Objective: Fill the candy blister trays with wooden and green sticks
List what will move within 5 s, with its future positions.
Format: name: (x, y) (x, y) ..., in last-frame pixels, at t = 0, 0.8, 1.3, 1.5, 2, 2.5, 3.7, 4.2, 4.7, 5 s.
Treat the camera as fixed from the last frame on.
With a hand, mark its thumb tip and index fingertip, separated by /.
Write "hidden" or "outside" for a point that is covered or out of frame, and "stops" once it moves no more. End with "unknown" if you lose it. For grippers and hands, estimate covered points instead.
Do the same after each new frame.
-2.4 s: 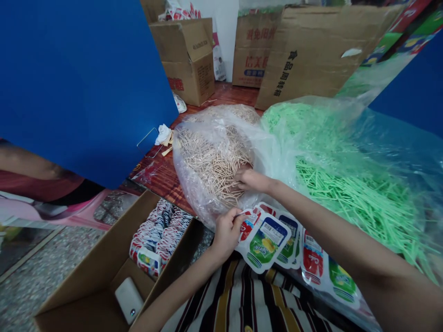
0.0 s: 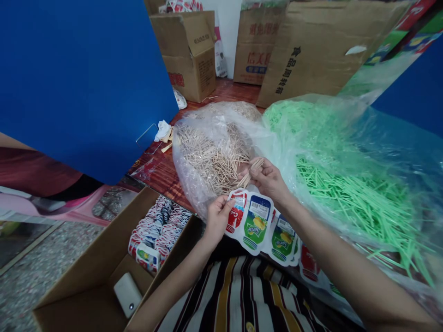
red and green soda-print candy pack: (247, 219) (245, 214) (246, 215) (247, 217) (246, 222) (242, 220) (256, 227) (252, 230) stops
bunch of tan wooden sticks: (248, 175) (240, 182) (243, 181) (240, 185) (239, 190) (235, 189) (253, 192) hidden hidden hidden
left hand: (235, 200)/(234, 204) (232, 198)/(232, 201) (233, 199)/(232, 202) (235, 200)/(232, 203) (233, 205)/(231, 209) (236, 207)/(230, 204) (244, 208)/(242, 210) (244, 208)/(242, 208) (241, 204)/(240, 205) (245, 206)/(244, 208)
right hand: (251, 170)/(251, 164) (252, 168)/(236, 169) (261, 164)/(251, 168) (244, 180)/(237, 179) (246, 175)/(239, 175) (239, 181)/(239, 184) (261, 190)/(260, 183) (252, 211)/(245, 181) (255, 215)/(249, 192) (254, 217)/(249, 205)

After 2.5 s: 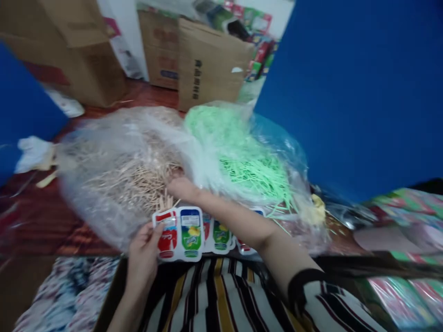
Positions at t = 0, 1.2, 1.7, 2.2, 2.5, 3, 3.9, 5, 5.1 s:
red and green soda-print candy pack: (179, 233) (189, 236) (181, 243) (180, 240) (181, 240) (188, 235) (200, 234) (200, 239) (200, 240)
bunch of tan wooden sticks: (165, 203) (174, 203) hidden hidden hidden hidden hidden hidden hidden
left hand: (167, 223)/(164, 221) (173, 222)/(173, 224) (172, 222)/(172, 222) (166, 220)/(169, 220) (171, 221)/(173, 222) (175, 219)/(176, 217) (196, 227)/(194, 226) (188, 247)/(196, 240) (188, 248)/(197, 240)
right hand: (172, 192)/(173, 194) (181, 198)/(180, 191) (175, 225)/(162, 195) (179, 227)/(170, 205) (182, 228)/(175, 217) (187, 222)/(183, 212) (198, 222)/(193, 205) (217, 254)/(201, 256) (217, 256)/(201, 256)

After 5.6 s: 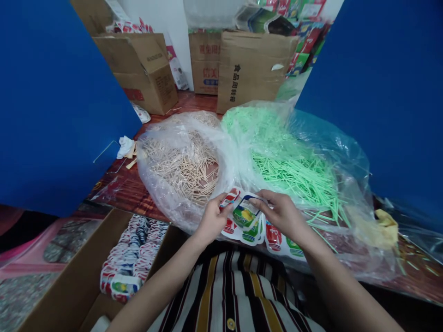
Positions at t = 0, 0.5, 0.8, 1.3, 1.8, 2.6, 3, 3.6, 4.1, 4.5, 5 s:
red and green soda-print candy pack: (238, 210) (243, 216) (242, 217) (242, 219) (236, 218) (237, 219) (239, 220) (247, 223) (247, 222) (247, 221) (245, 219)
bunch of green sticks: hidden hidden hidden hidden hidden (330, 188) (316, 199) (298, 193) (277, 194) (271, 194) (266, 193)
left hand: (236, 204)/(238, 197) (254, 212)/(247, 206) (254, 211)/(249, 205) (249, 215)/(244, 212) (243, 213)/(238, 207) (245, 214)/(239, 206) (248, 215)/(242, 206) (256, 218)/(251, 211) (258, 218)/(253, 210) (257, 215)/(252, 206) (252, 210)/(248, 202)
right hand: (251, 200)/(252, 206) (252, 202)/(255, 209) (251, 205)/(255, 205) (256, 216)/(254, 210) (305, 176)/(304, 173) (321, 188)/(323, 192) (309, 198)/(311, 205) (306, 185)/(297, 188) (277, 192)/(271, 191) (271, 194)/(263, 193) (259, 195)/(255, 190)

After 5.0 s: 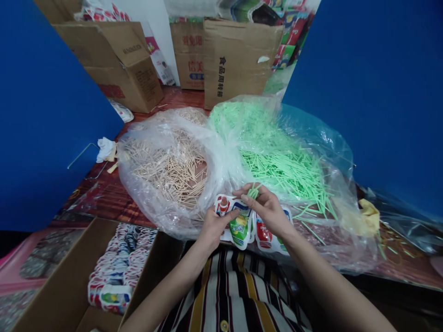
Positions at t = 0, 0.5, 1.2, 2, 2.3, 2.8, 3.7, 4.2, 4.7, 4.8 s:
red and green soda-print candy pack: (233, 220) (234, 221) (235, 222) (236, 219) (235, 219) (242, 210) (270, 202) (279, 229) (277, 230) (275, 231)
red and green soda-print candy pack: (239, 214) (239, 214) (239, 214) (239, 214) (239, 214) (239, 214) (239, 214) (239, 214) (232, 220) (230, 219)
left hand: (241, 211)/(237, 203) (241, 213)/(238, 204) (247, 214)/(244, 211) (244, 211)/(240, 210) (245, 212)/(240, 209) (241, 211)/(237, 204) (273, 206)/(266, 198) (272, 221)/(267, 218) (222, 209)/(214, 212) (221, 208)/(214, 214)
right hand: (246, 196)/(242, 190) (252, 188)/(244, 185) (250, 217)/(243, 188) (250, 219)/(249, 198) (248, 224)/(248, 211) (250, 212)/(249, 204) (284, 208)/(283, 199) (286, 228)/(287, 221) (272, 211)/(272, 205) (261, 208)/(258, 204)

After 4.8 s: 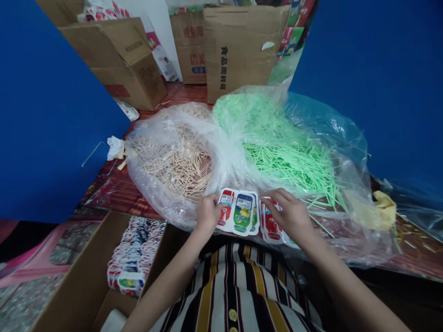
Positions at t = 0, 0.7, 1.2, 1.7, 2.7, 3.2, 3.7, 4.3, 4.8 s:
red and green soda-print candy pack: (234, 211) (211, 212) (208, 210) (211, 213) (201, 216) (181, 215) (140, 201) (135, 205) (136, 211)
left hand: (225, 201)/(219, 207) (224, 198)/(222, 204) (230, 201)/(226, 206) (231, 202)/(226, 209) (229, 204)/(225, 213) (205, 200)/(206, 204) (155, 195)/(156, 201) (149, 201)/(150, 202) (167, 203)/(167, 207)
right hand: (265, 200)/(263, 197) (229, 191)/(229, 193) (231, 191)/(235, 195) (234, 197)/(233, 192) (237, 202)/(236, 202) (238, 178)/(231, 173) (214, 182)/(207, 180) (201, 182)/(198, 183) (194, 174)/(197, 173)

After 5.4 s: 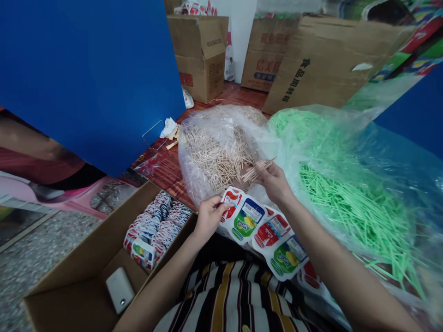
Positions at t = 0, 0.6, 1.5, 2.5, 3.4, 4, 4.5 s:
red and green soda-print candy pack: (239, 214) (245, 217) (250, 213) (249, 220) (258, 219) (263, 219) (263, 213)
bunch of tan wooden sticks: (255, 172) (254, 185) (247, 186) hidden hidden hidden hidden
left hand: (233, 204)/(229, 209) (237, 205)/(233, 214) (245, 205)/(240, 207) (240, 204)/(239, 205) (259, 222)/(254, 212) (256, 216)/(252, 211) (256, 213)/(251, 208)
right hand: (256, 164)/(254, 166) (249, 182)/(245, 180) (255, 178)/(247, 179) (250, 213)/(238, 195) (259, 211)/(248, 188) (266, 209)/(258, 189) (271, 208)/(265, 193)

